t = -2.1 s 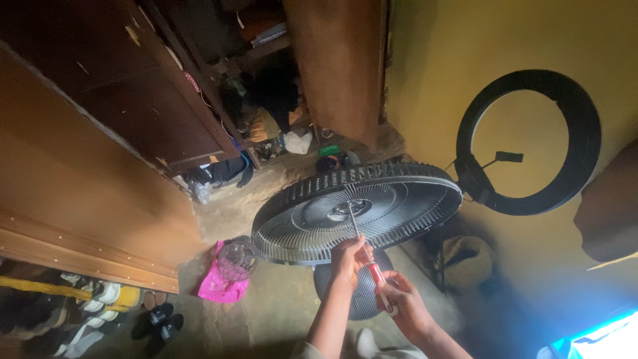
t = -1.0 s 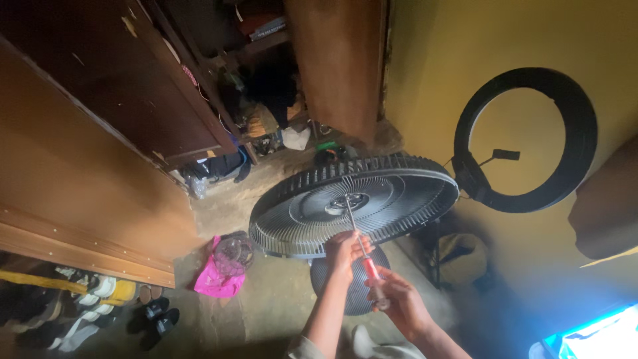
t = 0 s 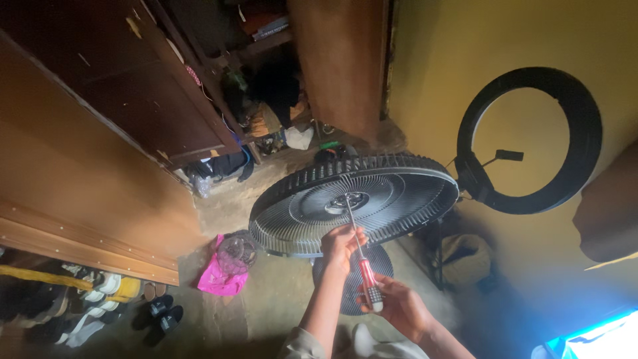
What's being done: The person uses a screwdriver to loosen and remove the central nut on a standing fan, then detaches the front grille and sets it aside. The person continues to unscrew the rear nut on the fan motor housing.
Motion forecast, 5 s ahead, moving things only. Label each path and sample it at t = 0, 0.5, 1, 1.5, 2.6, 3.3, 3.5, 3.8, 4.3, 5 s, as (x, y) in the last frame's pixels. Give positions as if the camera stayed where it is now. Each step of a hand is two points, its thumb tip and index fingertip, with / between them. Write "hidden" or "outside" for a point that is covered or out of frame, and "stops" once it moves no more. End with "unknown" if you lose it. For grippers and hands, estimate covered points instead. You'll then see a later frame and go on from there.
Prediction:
red-handled screwdriver: (363, 259) (366, 259) (367, 261) (369, 263) (382, 286) (378, 266) (377, 260) (376, 252) (374, 250) (372, 245)
left hand: (352, 229)/(354, 225) (355, 226)/(358, 227) (355, 226)/(358, 225) (343, 217)/(347, 217) (335, 233)/(337, 231) (349, 235)/(356, 247) (355, 231)/(362, 245) (354, 221)/(360, 233) stops
right hand: (382, 285)/(370, 279) (375, 291)/(367, 274) (373, 285)/(363, 269) (376, 289)/(371, 272) (398, 304)/(387, 288) (396, 288)/(379, 277) (394, 277)/(377, 269) (391, 271)/(376, 262) (389, 268)/(372, 259) (394, 264)/(375, 259)

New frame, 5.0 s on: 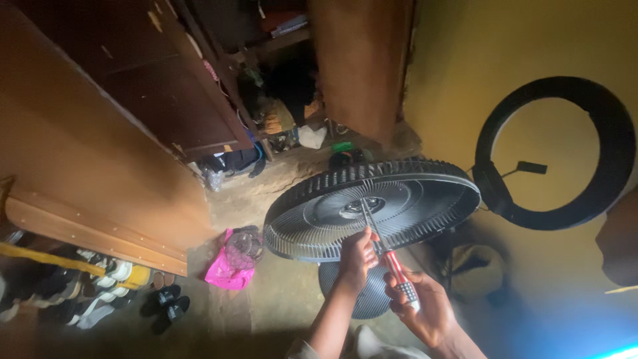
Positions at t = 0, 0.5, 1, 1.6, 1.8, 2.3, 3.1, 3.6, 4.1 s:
red-handled screwdriver: (388, 252) (391, 253) (391, 251) (392, 249) (390, 247) (390, 253) (390, 250) (392, 255) (403, 249)
right hand: (409, 274)/(390, 267) (395, 278)/(393, 262) (400, 273)/(394, 273) (401, 270)/(393, 253) (392, 272)/(399, 246) (407, 275)/(391, 258) (403, 268)/(394, 270) (396, 276)/(394, 261) (414, 283)/(427, 275)

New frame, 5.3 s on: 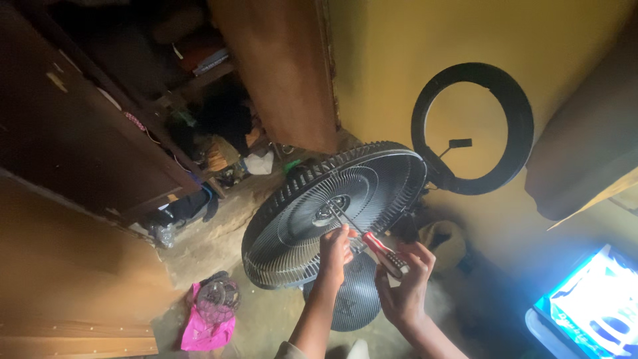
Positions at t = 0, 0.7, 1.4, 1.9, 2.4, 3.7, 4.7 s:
red-handled screwdriver: (367, 235) (367, 237) (368, 239) (365, 249) (365, 251) (367, 249) (365, 246)
left hand: (346, 226)/(353, 236) (345, 226)/(352, 236) (341, 231)/(350, 241) (337, 237)/(346, 250) (341, 238)/(350, 250) (321, 210)/(326, 208) (323, 208)/(327, 206)
right hand: (385, 264)/(406, 254) (386, 270)/(408, 256) (386, 269)/(403, 254) (386, 279)/(398, 262) (381, 289)/(398, 268) (381, 279)/(388, 268) (379, 278)/(389, 261)

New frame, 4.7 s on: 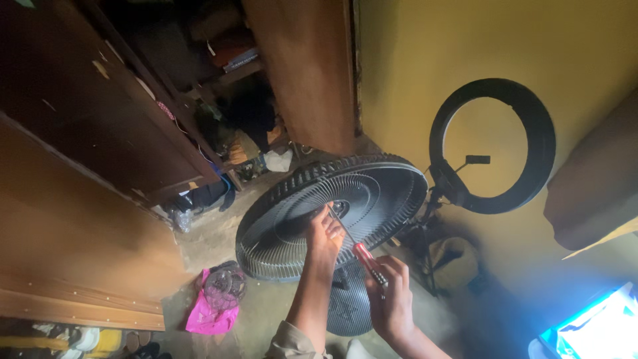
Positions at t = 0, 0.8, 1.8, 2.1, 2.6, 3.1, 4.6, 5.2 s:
red-handled screwdriver: (357, 245) (362, 242) (366, 242) (360, 244) (371, 244) (372, 247) (405, 264) (398, 277)
left hand: (325, 205)/(330, 204) (325, 206)/(331, 204) (325, 206)/(330, 205) (325, 207)/(330, 206) (330, 209)/(333, 209) (322, 216)/(327, 221) (334, 252)/(342, 248) (385, 237)/(420, 239)
right hand: (367, 278)/(379, 263) (378, 272)/(382, 264) (380, 270)/(389, 265) (372, 275)/(379, 261) (380, 279)/(389, 272) (382, 277)/(391, 268) (441, 278)/(444, 272) (434, 294)/(429, 290)

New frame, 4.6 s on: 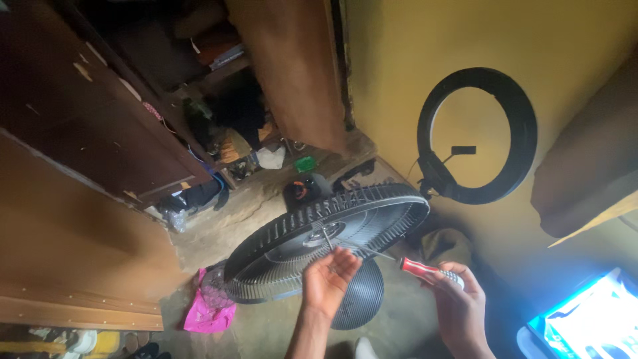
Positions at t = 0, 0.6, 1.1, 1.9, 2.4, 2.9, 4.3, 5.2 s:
red-handled screwdriver: (403, 263) (397, 277) (427, 273) (459, 294) (487, 332) (484, 334) (474, 344) (313, 311)
left hand: (331, 254)/(339, 249) (382, 238)/(417, 238) (430, 234)/(475, 257) (467, 258)/(507, 294) (496, 298)/(533, 348) (487, 302)/(526, 352) (480, 313)/outside (305, 284)/(323, 294)
right hand: (439, 276)/(442, 269) (433, 292)/(428, 288) (456, 278)/(439, 274) (480, 319)/(478, 313) (566, 344)/(558, 339) (585, 347)/(581, 343) (558, 331)/(556, 329) (374, 270)/(370, 264)

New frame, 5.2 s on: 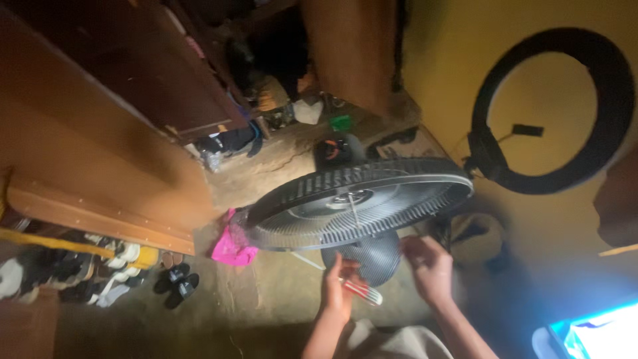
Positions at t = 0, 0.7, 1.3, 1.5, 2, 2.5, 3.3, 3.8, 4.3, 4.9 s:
red-handled screwdriver: (342, 281) (235, 275) (245, 254) (247, 258) (242, 289) (266, 313) (257, 292) (250, 276) (259, 263) (254, 269)
black rear fan grille: (356, 202) (356, 202) (352, 193) (352, 196) (356, 216) (422, 278) (466, 234) (408, 221) (408, 234) (462, 191)
left hand: (337, 254)/(353, 267) (256, 252)/(238, 242) (250, 233)/(255, 231) (249, 237)/(253, 233) (245, 264)/(249, 259) (260, 297)/(275, 287) (297, 250)/(292, 219) (275, 265)/(258, 227) (279, 263)/(267, 229) (282, 247)/(272, 206)
right hand: (411, 253)/(408, 246) (476, 197)/(484, 152) (446, 189)/(443, 172) (448, 194)/(443, 177) (462, 213)/(454, 195) (571, 257)/(538, 229) outside (561, 199)/(555, 158) (550, 209)/(560, 166) outside

